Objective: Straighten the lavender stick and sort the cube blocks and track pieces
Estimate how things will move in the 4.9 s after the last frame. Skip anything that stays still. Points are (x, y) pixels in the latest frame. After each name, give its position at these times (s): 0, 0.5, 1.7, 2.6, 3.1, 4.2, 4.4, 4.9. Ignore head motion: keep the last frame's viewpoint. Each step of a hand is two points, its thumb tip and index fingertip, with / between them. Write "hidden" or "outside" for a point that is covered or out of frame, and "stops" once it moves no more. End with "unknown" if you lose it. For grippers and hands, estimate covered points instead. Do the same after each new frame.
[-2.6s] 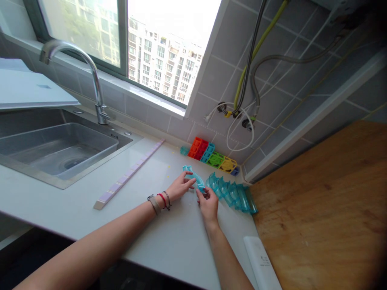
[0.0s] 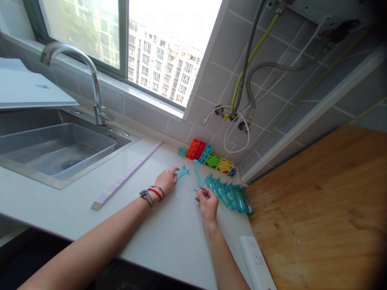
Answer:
curved teal track piece: (198, 176) (194, 182) (189, 184) (187, 187) stops
curved teal track piece: (209, 182) (209, 182) (209, 182) (209, 182) (201, 177) (176, 161) stops
left hand: (176, 175)/(179, 171) (177, 175)/(175, 168) (183, 181)/(186, 171) (184, 169)/(186, 172) (198, 185)/(194, 190) (182, 167)/(179, 168) (182, 169)/(179, 170) (178, 167)/(177, 171)
right hand: (199, 189)/(200, 187) (196, 192)/(199, 191) (192, 193)/(195, 190) (203, 191)/(204, 184) (207, 187)/(207, 185) (199, 192)/(195, 188) stops

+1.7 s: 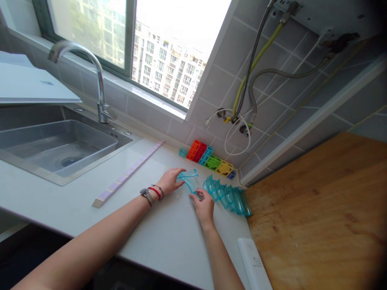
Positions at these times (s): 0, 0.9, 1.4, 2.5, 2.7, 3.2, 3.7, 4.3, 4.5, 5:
curved teal track piece: (209, 184) (209, 183) (202, 178) (177, 162) (178, 163) (176, 161) (197, 183) (193, 173) (189, 174) (188, 174)
left hand: (183, 181)/(186, 172) (185, 169)/(187, 173) (199, 185)/(195, 191) (183, 167)/(181, 168) (183, 169)/(180, 171) (179, 167)/(178, 171) (190, 190)/(195, 185) (193, 177)/(192, 176) (188, 175)/(189, 174) (176, 161)/(183, 163)
right hand: (192, 194)/(195, 191) (203, 192)/(204, 185) (208, 188)/(207, 186) (199, 193)/(196, 188) (198, 192)/(198, 183) (196, 192)/(195, 185) (210, 186)/(206, 181) (208, 186)/(204, 185) (203, 187)/(200, 186) (207, 188)/(205, 186)

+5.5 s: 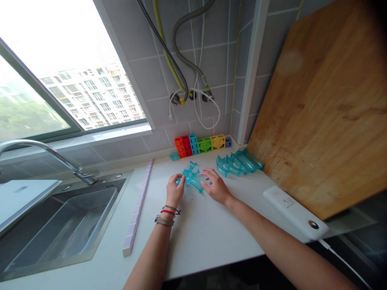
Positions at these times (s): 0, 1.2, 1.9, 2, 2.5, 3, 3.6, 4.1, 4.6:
curved teal track piece: (223, 165) (223, 165) (215, 167) (214, 165) (195, 169) (170, 166) (175, 167) (180, 176) (181, 180)
curved teal track piece: (229, 165) (229, 165) (216, 168) (216, 166) (197, 170) (214, 161) (210, 171) stops
left hand: (185, 176)/(185, 178) (175, 173)/(174, 172) (180, 174)/(181, 173) (181, 175)/(183, 174) (200, 182)/(194, 185) (175, 172)/(173, 176) (175, 172)/(177, 174) (183, 174)/(184, 176) (170, 175)/(182, 177)
right hand: (202, 182)/(198, 175) (205, 177)/(204, 168) (218, 171)/(213, 167) (220, 167)/(216, 164) (203, 178)/(201, 170) (217, 169)/(214, 165) (213, 176)/(210, 167) (213, 174)/(210, 168) (214, 173)/(211, 167)

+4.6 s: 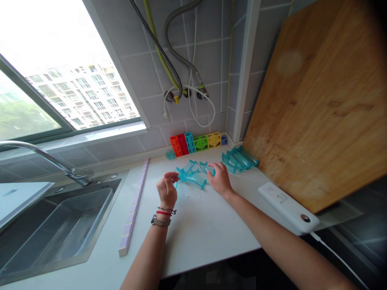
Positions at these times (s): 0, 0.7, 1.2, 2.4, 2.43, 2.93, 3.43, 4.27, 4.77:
curved teal track piece: (228, 162) (218, 166) (195, 176) (181, 171) (181, 171) (185, 169) (187, 166) stops
curved teal track piece: (233, 161) (220, 166) (197, 177) (204, 171) (204, 171) (206, 170) (203, 172) (205, 169) (208, 169)
left hand: (166, 174)/(178, 176) (187, 177)/(191, 184) (199, 181)/(197, 184) (181, 173)/(180, 174) (181, 173)/(180, 174) (185, 174)/(183, 173) (199, 182)/(198, 178) (196, 180)/(197, 183) (198, 182)/(198, 190)
right hand: (210, 171)/(207, 165) (220, 169)/(218, 163) (202, 173)/(203, 174) (210, 172)/(206, 170) (211, 172)/(206, 171) (216, 171)/(209, 165) (213, 168)/(208, 168) (212, 170)/(207, 169) (224, 163)/(226, 155)

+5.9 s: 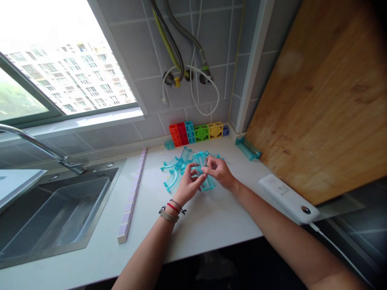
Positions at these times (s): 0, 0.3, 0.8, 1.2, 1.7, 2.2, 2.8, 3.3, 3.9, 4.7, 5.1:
straight teal track piece: (204, 171) (194, 173) (174, 156) (179, 164) (179, 168) (179, 168) hidden hidden hidden hidden hidden
straight teal track piece: (207, 172) (209, 173) (211, 162) (204, 169) (210, 177) stops
straight teal track piece: (247, 149) (247, 149) (247, 149) (247, 149) (247, 149) (247, 149) (241, 156) (235, 163) (188, 221) (174, 212) (172, 209)
straight teal track piece: (250, 147) (250, 147) (250, 147) (250, 147) (250, 147) (250, 147) (243, 153) (237, 160) (191, 217) (232, 181) (233, 172)
left hand: (205, 174)/(199, 168) (197, 175)/(192, 166) (179, 164)/(176, 162) (179, 168)/(179, 163) (195, 173)/(198, 169) (197, 181)/(203, 178) (182, 216)/(187, 212) (190, 210)/(189, 211) (192, 218)/(189, 218) (176, 209)/(175, 201) (173, 206)/(172, 199)
right hand: (201, 169)/(212, 170) (204, 170)/(211, 169) (208, 160)/(210, 157) (199, 173)/(196, 164) (206, 164)/(202, 163) (216, 156)/(213, 157) unknown

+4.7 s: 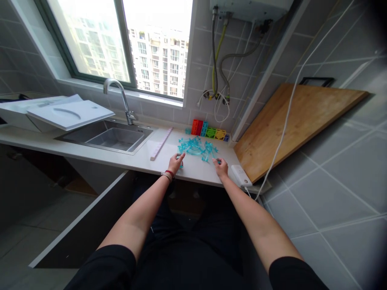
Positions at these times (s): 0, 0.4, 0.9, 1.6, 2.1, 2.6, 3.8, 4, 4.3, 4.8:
straight teal track piece: (181, 159) (180, 158) (180, 155) (173, 148) (175, 150) stops
straight teal track piece: (216, 160) (220, 159) (217, 161) (216, 160) (219, 158) (205, 143) (211, 147) stops
left hand: (184, 155)/(184, 154) (182, 154)/(182, 153) (183, 156)/(177, 150) (177, 149)/(175, 147) (175, 152)/(172, 148) (174, 156)/(174, 151) (188, 137)/(191, 133) (193, 132)/(196, 125) (198, 127)/(203, 121) (198, 128)/(201, 122)
right hand: (213, 159)/(215, 160) (219, 163)/(223, 164) (216, 166)/(221, 162) (217, 165)/(219, 167) (219, 161)/(220, 164) (204, 144)/(206, 148) (211, 158)/(209, 161) stops

